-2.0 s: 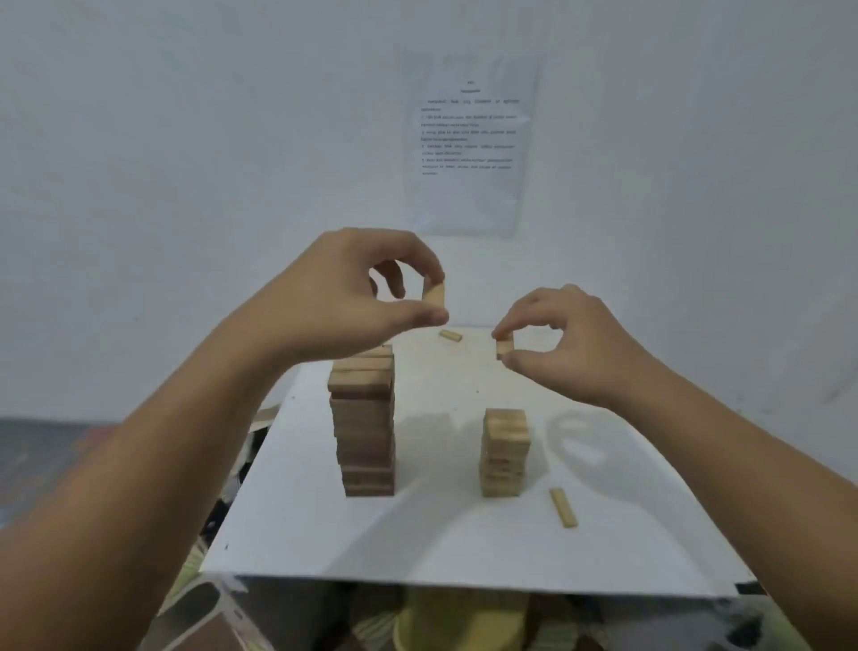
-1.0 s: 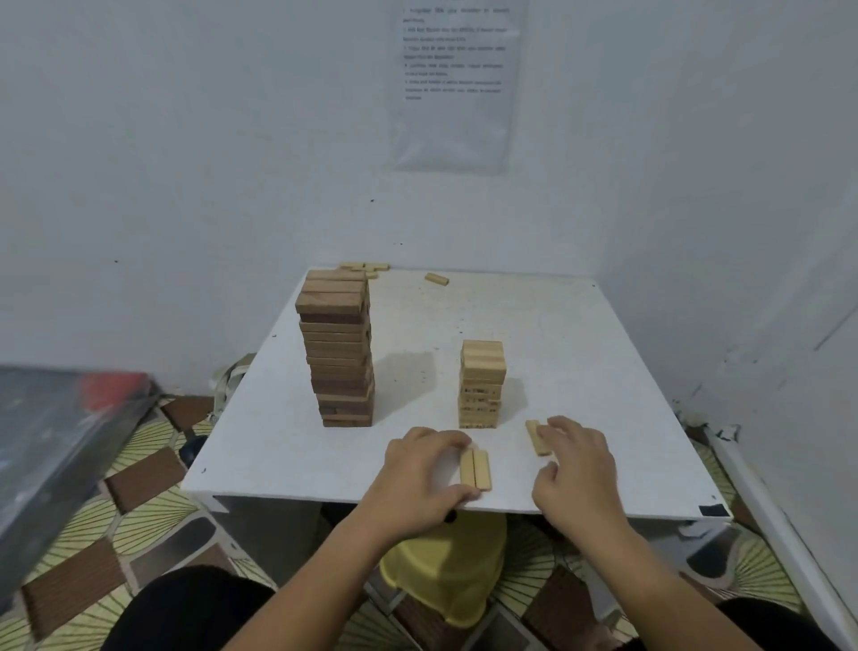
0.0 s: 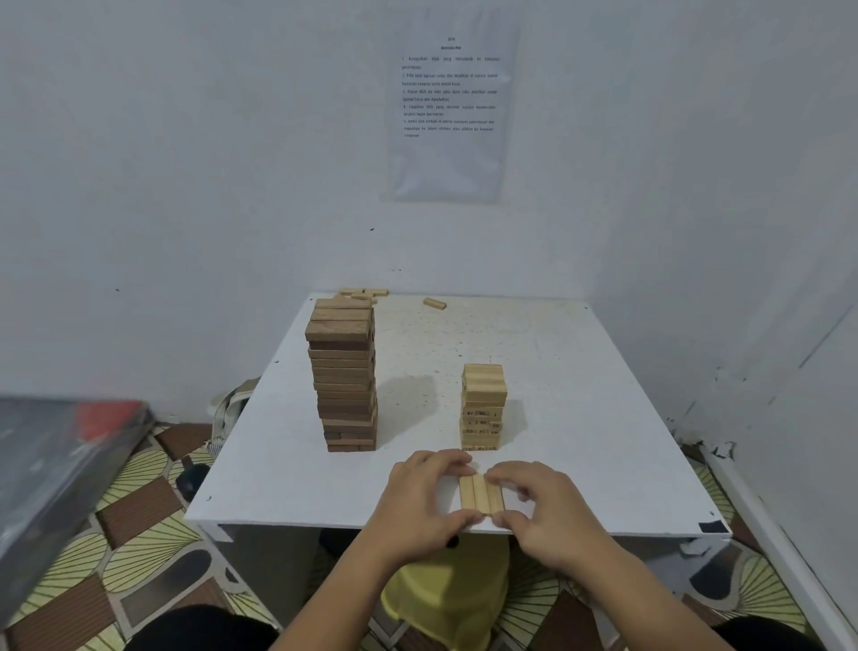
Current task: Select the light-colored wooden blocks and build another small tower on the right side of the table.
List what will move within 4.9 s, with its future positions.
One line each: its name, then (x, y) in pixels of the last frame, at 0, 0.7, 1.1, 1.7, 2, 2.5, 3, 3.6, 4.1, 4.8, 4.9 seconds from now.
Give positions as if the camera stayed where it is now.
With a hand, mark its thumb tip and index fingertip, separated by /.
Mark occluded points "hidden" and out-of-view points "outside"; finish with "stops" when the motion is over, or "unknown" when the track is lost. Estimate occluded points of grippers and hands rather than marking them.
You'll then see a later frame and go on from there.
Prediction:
light wooden block: (466, 493) (467, 494) (468, 495) (476, 502) (480, 412) (474, 370) stops
light wooden block: (481, 493) (480, 494) (482, 495) (491, 504) (498, 412) (488, 370) stops
light wooden block: (495, 494) (495, 494) (495, 496) (505, 505) (514, 413) (500, 374) stops
left hand: (480, 513)/(469, 455) (483, 515)/(469, 460) (485, 519)/(471, 461) (505, 531)/(486, 452) (501, 442)/(484, 360) (489, 388)/(480, 336) stops
right hand: (492, 514)/(484, 478) (483, 515)/(484, 478) (482, 517)/(485, 482) (489, 530)/(492, 500) (504, 442)/(511, 415) (496, 392)/(497, 366) (493, 389)/(493, 362) (493, 390)/(491, 362) (493, 390)/(486, 356) (496, 399)/(486, 354) (496, 400)/(488, 351)

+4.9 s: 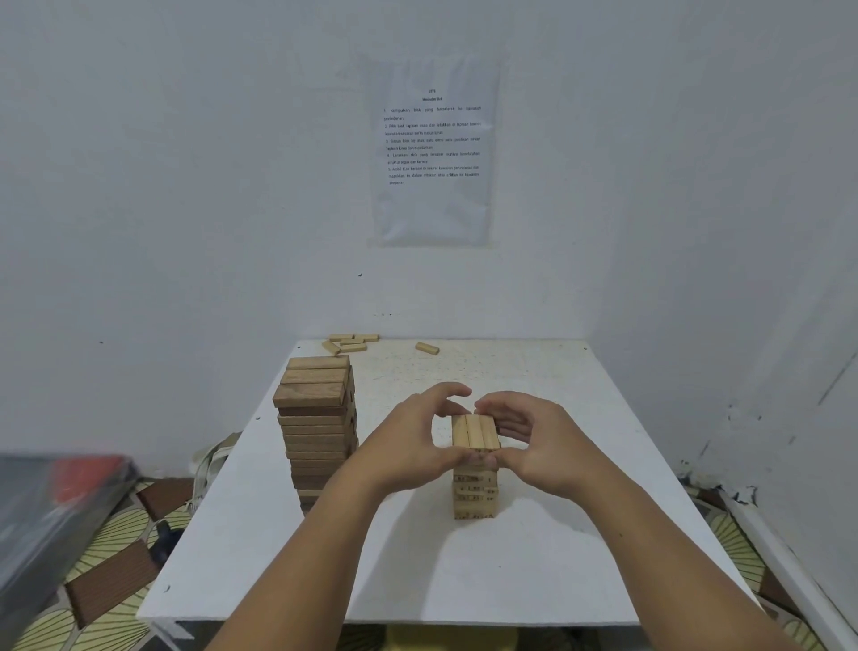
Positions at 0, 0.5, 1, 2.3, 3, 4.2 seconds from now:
left hand: (477, 451)/(468, 390) (436, 393)/(440, 378) (449, 391)/(458, 382) (470, 449)/(473, 401) (472, 443)/(473, 393) (473, 446)/(469, 388)
right hand: (489, 465)/(478, 409) (524, 389)/(512, 379) (496, 388)/(483, 380) (509, 456)/(481, 408) (491, 459)/(481, 397) (490, 467)/(483, 402)

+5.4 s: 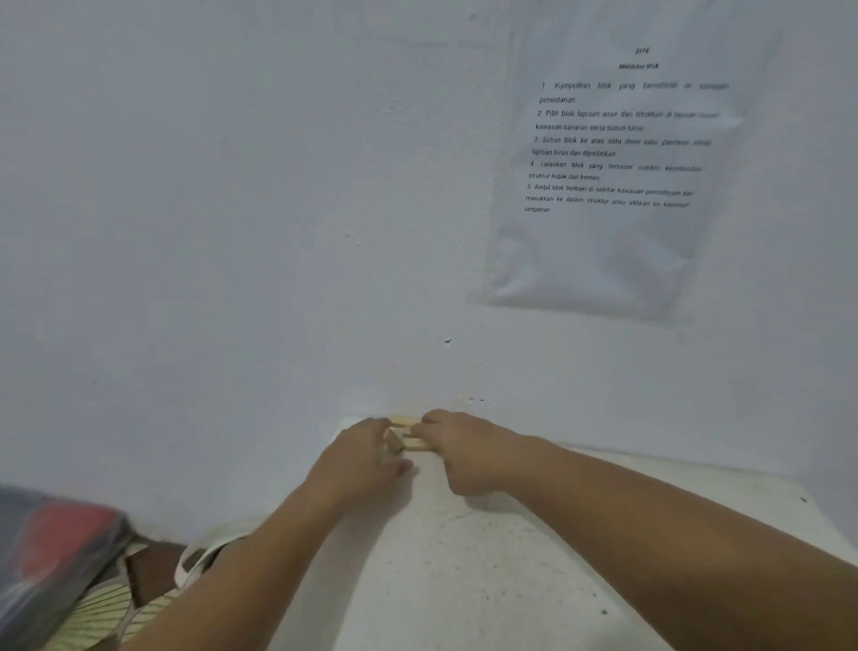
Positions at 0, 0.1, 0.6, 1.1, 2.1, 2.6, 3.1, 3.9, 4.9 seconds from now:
light wooden block: (393, 440) (398, 438) hidden hidden hidden outside outside outside outside
light wooden block: (417, 444) (418, 446) (422, 453) (426, 460) hidden outside outside outside outside
light wooden block: (408, 431) hidden hidden hidden hidden outside outside outside outside
left hand: (411, 461)/(398, 436) (412, 454)/(404, 449) (403, 454)/(404, 465) (401, 456)/(399, 462) unknown
right hand: (456, 466)/(420, 437) (450, 465)/(409, 435) (446, 458)/(423, 449) (454, 463)/(444, 459) unknown

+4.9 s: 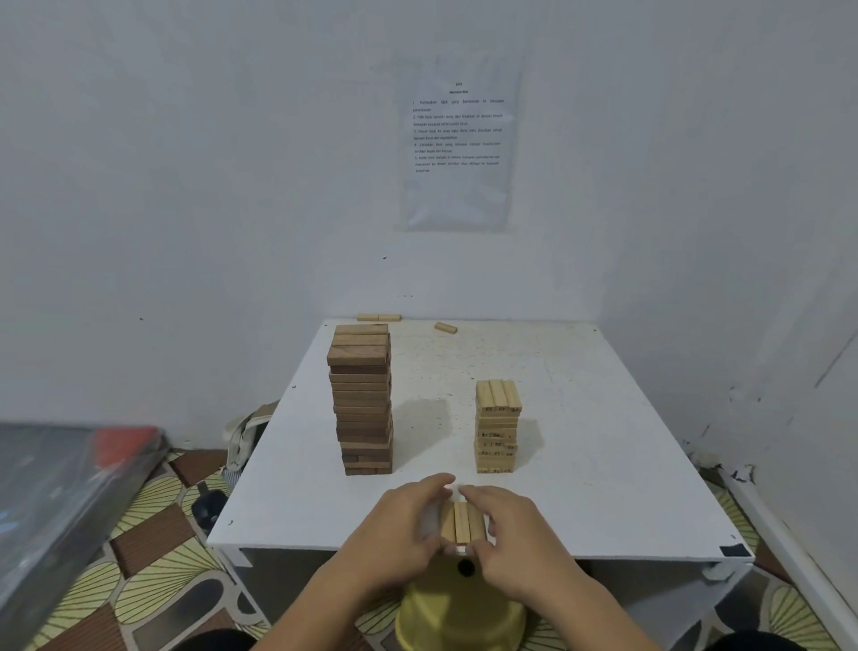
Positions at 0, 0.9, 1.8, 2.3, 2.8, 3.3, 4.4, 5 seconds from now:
light wooden block: (448, 522) (451, 521) (467, 508) (469, 508) (470, 508) (473, 525) (470, 505) (473, 505)
light wooden block: (461, 522) (466, 521) (467, 521) (470, 522) (466, 522) (476, 539) (473, 521) (478, 518)
light wooden block: (476, 522) (479, 522) (468, 535) (473, 536) (470, 536) (480, 555) hidden hidden
left hand: (447, 537)/(451, 470) (436, 527)/(438, 462) (463, 529)/(442, 491) (456, 526)/(447, 472) (449, 528)/(454, 518) (464, 541)/(466, 537) (483, 554)/(469, 537) (462, 522)/(464, 489)
right hand: (466, 539)/(459, 478) (447, 527)/(470, 501) (476, 571)/(489, 494) (495, 549)/(498, 484) (478, 537)/(467, 505) (491, 533)/(475, 518) (513, 534)/(488, 521) (511, 522)/(497, 515)

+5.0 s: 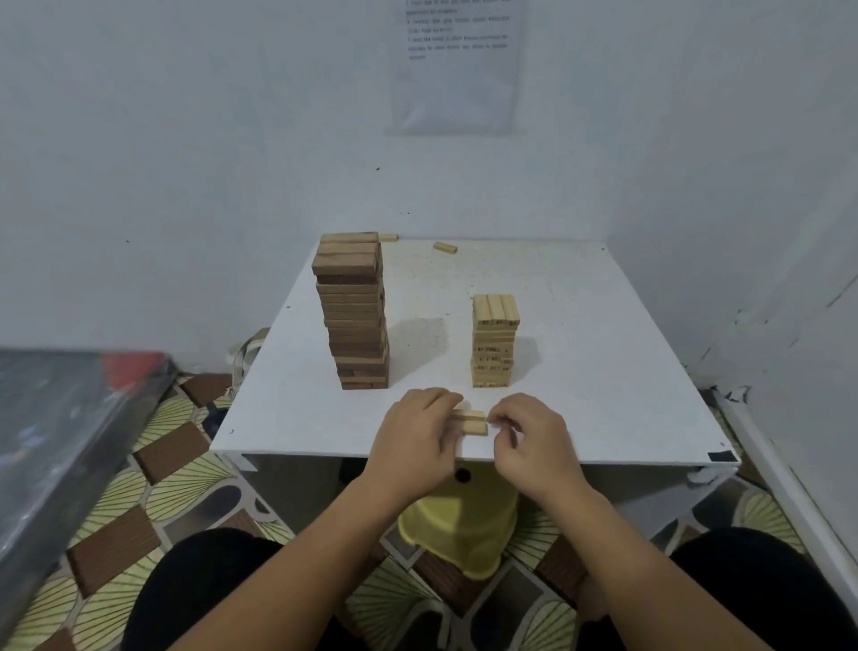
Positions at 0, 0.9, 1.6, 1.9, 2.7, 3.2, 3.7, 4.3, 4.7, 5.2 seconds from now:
light wooden block: hidden hidden (443, 622) (461, 575) (465, 408) (462, 409) (462, 409) (464, 409) (469, 408) (471, 409)
left hand: (456, 430)/(459, 400) (467, 516)/(462, 523) (417, 571)/(412, 562) (412, 551)/(423, 537) (446, 403)/(461, 402) (436, 419)/(446, 408) (451, 445)/(433, 391) (461, 442)/(458, 392) (450, 429)/(456, 429) (456, 435)/(454, 424)
right hand: (504, 430)/(491, 423) (447, 596)/(445, 593) (438, 625)/(449, 630) (472, 579)/(471, 584) (482, 446)/(477, 440) (480, 450)/(477, 419) (484, 467)/(490, 397) (488, 448)/(472, 397) (481, 435)/(461, 411) (484, 441)/(467, 422)

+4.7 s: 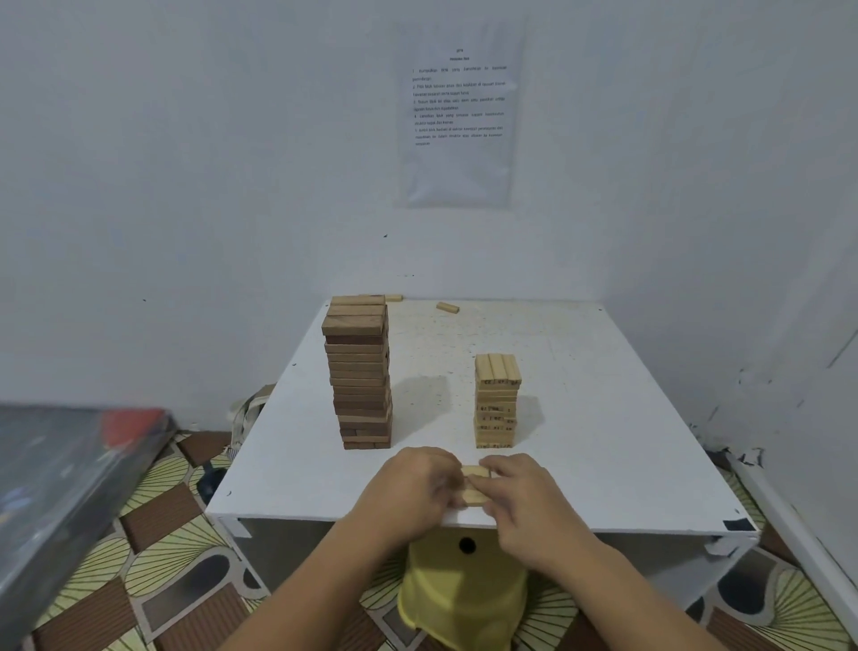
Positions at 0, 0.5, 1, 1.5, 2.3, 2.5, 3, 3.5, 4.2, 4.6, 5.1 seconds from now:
light wooden block: (472, 483) (473, 484) (485, 469) (502, 347) (499, 361) (501, 361) (501, 361) (501, 361) (501, 361) (501, 361) hidden
light wooden block: (473, 498) (475, 499) (488, 483) (508, 356) (503, 370) (506, 370) (506, 370) (506, 370) (506, 370) (506, 370) hidden
light wooden block: (473, 471) (475, 472) (481, 455) (497, 339) (491, 354) (500, 353) (500, 353) (500, 353) (500, 353) (500, 353) hidden
left hand: (454, 493)/(461, 493) (460, 500)/(458, 488) (490, 495)/(484, 450) (507, 363)/(498, 329) (503, 372)/(495, 343) (499, 361)/(487, 320) (483, 328)/(470, 318) (481, 330)/(473, 320) (464, 204)/(493, 181) (301, 248)/(330, 244) (384, 297)/(390, 287)
right hand: (486, 501)/(465, 474) (489, 506)/(472, 486) (498, 496)/(487, 467) (517, 366)/(505, 344) (515, 378)/(497, 357) (520, 362)/(510, 329) (523, 324)/(513, 326) (522, 328)/(511, 324) (529, 223)/(518, 223) (456, 240)/(450, 249) (457, 315)/(437, 300)

